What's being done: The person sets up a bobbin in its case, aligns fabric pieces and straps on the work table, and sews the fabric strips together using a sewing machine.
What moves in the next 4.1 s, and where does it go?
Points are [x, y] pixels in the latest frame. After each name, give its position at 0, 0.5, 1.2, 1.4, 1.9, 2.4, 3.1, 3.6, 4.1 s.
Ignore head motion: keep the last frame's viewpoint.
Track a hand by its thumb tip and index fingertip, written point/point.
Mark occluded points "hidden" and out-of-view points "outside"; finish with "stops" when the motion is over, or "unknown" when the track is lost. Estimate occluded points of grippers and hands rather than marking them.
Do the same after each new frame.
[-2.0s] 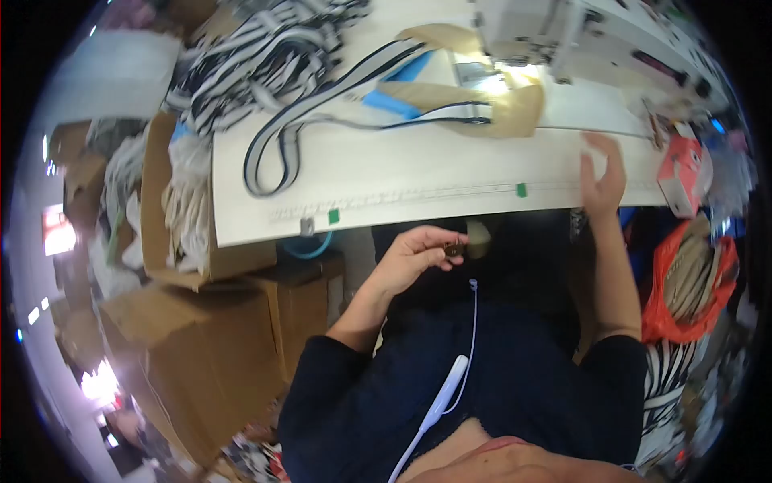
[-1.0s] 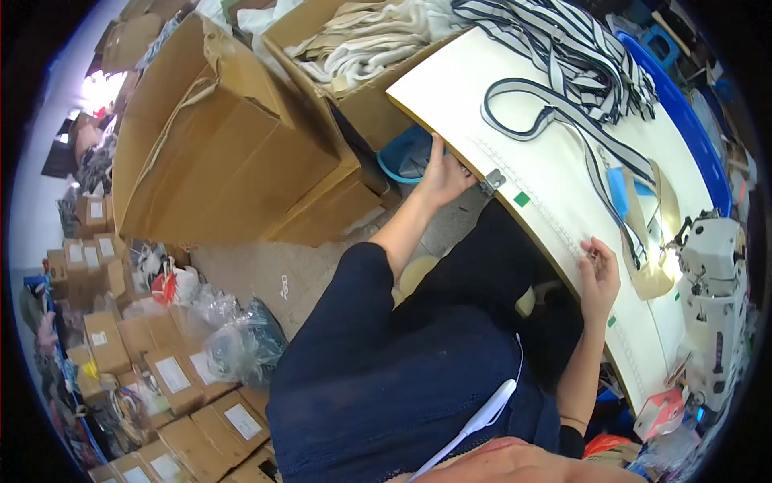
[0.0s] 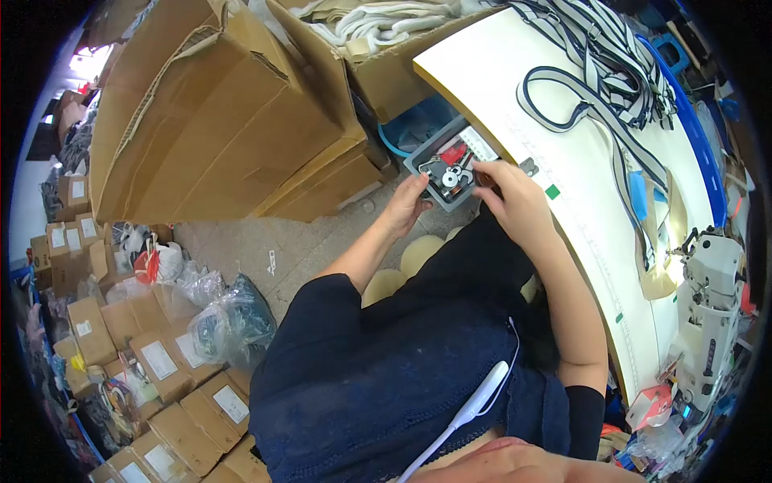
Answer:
dark metal bobbin case: [426, 178] [432, 178] [439, 178] [463, 163] [554, 223] [568, 235] [586, 252] [577, 250] [466, 194]
small gray plastic drawer: [450, 165] [444, 165] [464, 156] [477, 147] stops
brown bobbin with green thread: hidden hidden [533, 188] [566, 211] [585, 257] [590, 260] [596, 265] [591, 256] [589, 239]
left hand: [420, 170]/[437, 171] [412, 171]/[435, 175] [430, 150]/[453, 164] [455, 132]/[474, 150] [558, 251]/[577, 229] [601, 288]/[613, 278] [592, 267]/[597, 251] [586, 261]/[590, 247] [475, 171]/[476, 172]
right hand: [479, 192]/[479, 165] [442, 188]/[443, 174] [537, 197]/[535, 185] [568, 221]/[568, 211] [588, 268]/[593, 260] [604, 289]/[620, 280] [591, 279]/[603, 264] [593, 277]/[611, 258] [586, 246]/[592, 228]

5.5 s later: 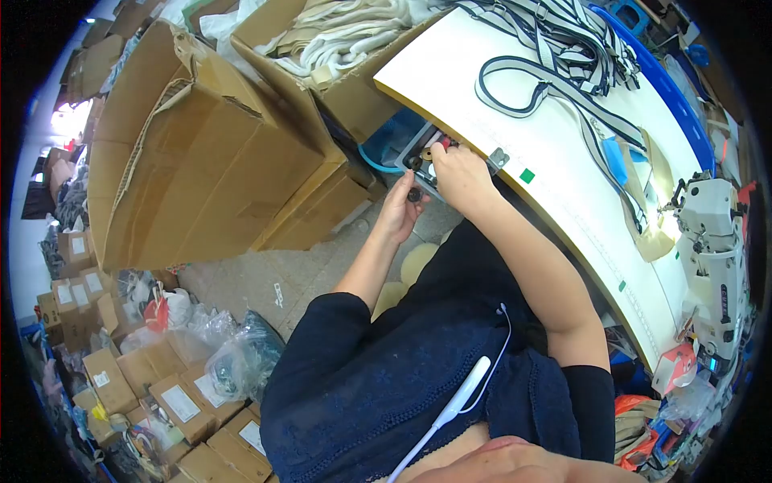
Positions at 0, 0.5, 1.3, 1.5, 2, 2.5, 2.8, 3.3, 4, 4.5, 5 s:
dark metal bobbin case: [414, 194] [422, 187] [564, 199] [610, 230] [623, 251] [621, 241] [632, 256] [628, 252] [615, 265] [606, 272] hidden
silver bobbin with tan thread: hidden [463, 153] [615, 230] [629, 243] [638, 269] [657, 281] [633, 262] [628, 252] [615, 265] [605, 270] hidden
left hand: [404, 170]/[419, 178] [410, 159]/[428, 168] [562, 207]/[576, 188] [612, 256]/[635, 227] [632, 275]/[634, 265] [627, 256]/[634, 243] [633, 255]/[642, 240] [629, 255]/[641, 213] [616, 269]/[623, 252] [606, 265]/[613, 267] [544, 221]/[548, 221]
right hand: [444, 168]/[443, 157] [464, 163]/[463, 141] [623, 238]/[618, 211] [636, 252]/[634, 230] [641, 277]/[640, 265] [659, 289]/[660, 279] [622, 267]/[638, 263] [631, 272]/[645, 261] [631, 272]/[635, 275] [619, 279]/[625, 281] [655, 295]/[657, 293]

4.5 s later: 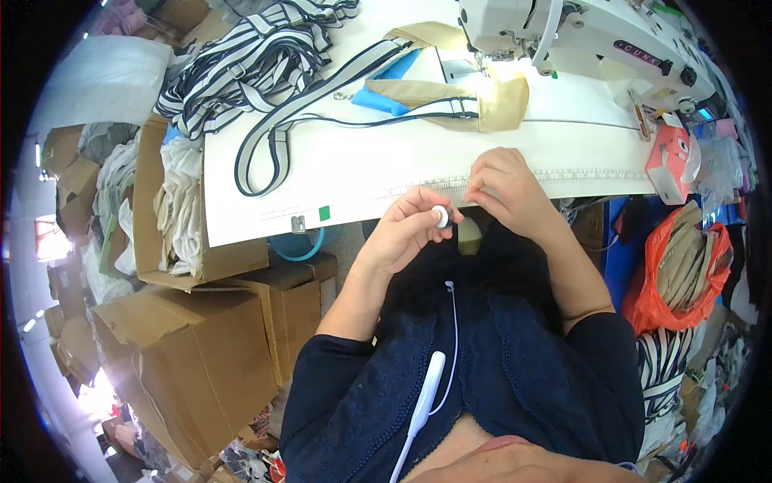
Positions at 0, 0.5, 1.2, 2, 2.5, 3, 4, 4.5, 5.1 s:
tan and blue fabric piece with attached striped strap: [450, 101] [450, 101] [450, 101] [450, 101] [450, 101] [453, 95] [477, 101] stops
left hand: [436, 211]/[447, 202] [403, 200]/[410, 193] [464, 96]/[466, 95] [488, 92]/[487, 93] [451, 171]/[449, 166] [468, 143]/[479, 123] [476, 102]/[488, 89] stops
right hand: [472, 200]/[480, 193] [562, 142]/[562, 137] [558, 145]/[566, 144] [560, 145]/[571, 145] [560, 145]/[568, 146] [547, 147]/[551, 136] [521, 99]/[505, 90] [515, 97]/[509, 93] [510, 97]/[507, 94]

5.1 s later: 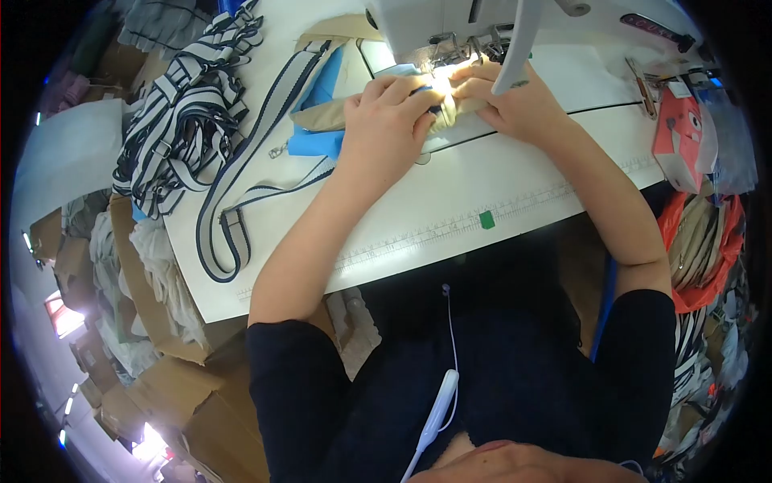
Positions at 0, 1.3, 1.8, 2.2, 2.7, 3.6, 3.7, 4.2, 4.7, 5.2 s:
tan and blue fabric piece with attached striped strap: [437, 106] [420, 79] [433, 105] [437, 99] [431, 92] [424, 82] [424, 79] [425, 73] [421, 72] [415, 63]
left hand: [426, 118]/[434, 98] [418, 93]/[418, 75] [420, 122]/[437, 109] [417, 121]/[434, 112] [413, 117]/[428, 105] [405, 105]/[419, 93] [404, 103]/[418, 91] [409, 108]/[418, 96] [398, 100]/[416, 88] [395, 93]/[414, 78]
right hand: [472, 99]/[466, 97] [461, 71]/[459, 68] [471, 106]/[452, 101] [465, 111]/[463, 108] [465, 105]/[460, 100] [462, 93]/[453, 89] [461, 93]/[453, 88] [474, 102]/[448, 97] [476, 98]/[445, 88] [476, 92]/[447, 77]

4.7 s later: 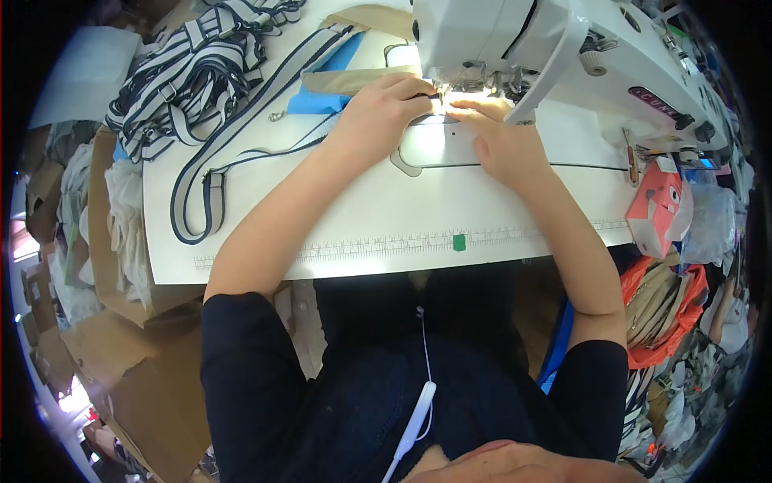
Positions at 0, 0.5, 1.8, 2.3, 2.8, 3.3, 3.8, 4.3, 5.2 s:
tan and blue fabric piece with attached striped strap: [434, 94] [431, 86] [418, 124] [426, 133] [422, 110] [361, 61] [340, 77] hidden hidden
left hand: [408, 112]/[428, 106] [407, 105]/[429, 97] [415, 162]/[430, 142] [410, 169]/[434, 153] [393, 131]/[410, 129] [361, 96]/[372, 81] [297, 132]/[295, 102] unknown
right hand: [478, 130]/[454, 114] [479, 125]/[458, 105] [481, 120]/[482, 115] [465, 133]/[472, 122] [472, 131]/[482, 132] [484, 115]/[486, 99] [482, 117]/[490, 99] unknown

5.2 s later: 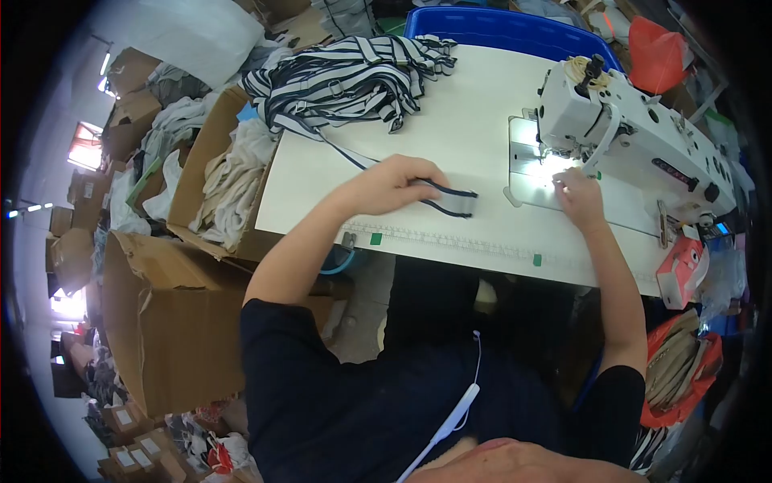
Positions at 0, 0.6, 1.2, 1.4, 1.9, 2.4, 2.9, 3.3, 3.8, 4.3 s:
navy and gray striped strap: [392, 179] [455, 189] [450, 167] [450, 162] stops
tan zippered fabric strip with metal pull: hidden hidden hidden hidden [666, 370] [594, 293] [477, 223] [477, 217] [471, 214] [471, 214]
left hand: [431, 196]/[441, 191] [400, 176]/[390, 166] [380, 150]/[376, 142] [390, 147]/[384, 131] [396, 141]/[399, 121] [487, 222]/[507, 186] [428, 203]/[433, 189] [430, 221]/[430, 215] [248, 179]/[242, 177] [250, 175]/[245, 173]
right hand: [552, 190]/[553, 179] [553, 228]/[554, 219] [555, 197]/[561, 188] [618, 228]/[622, 222] [658, 366]/[657, 371] [616, 303]/[620, 295] [542, 229]/[544, 212] [546, 254]/[549, 227] [547, 249]/[552, 220] [555, 246]/[567, 229]

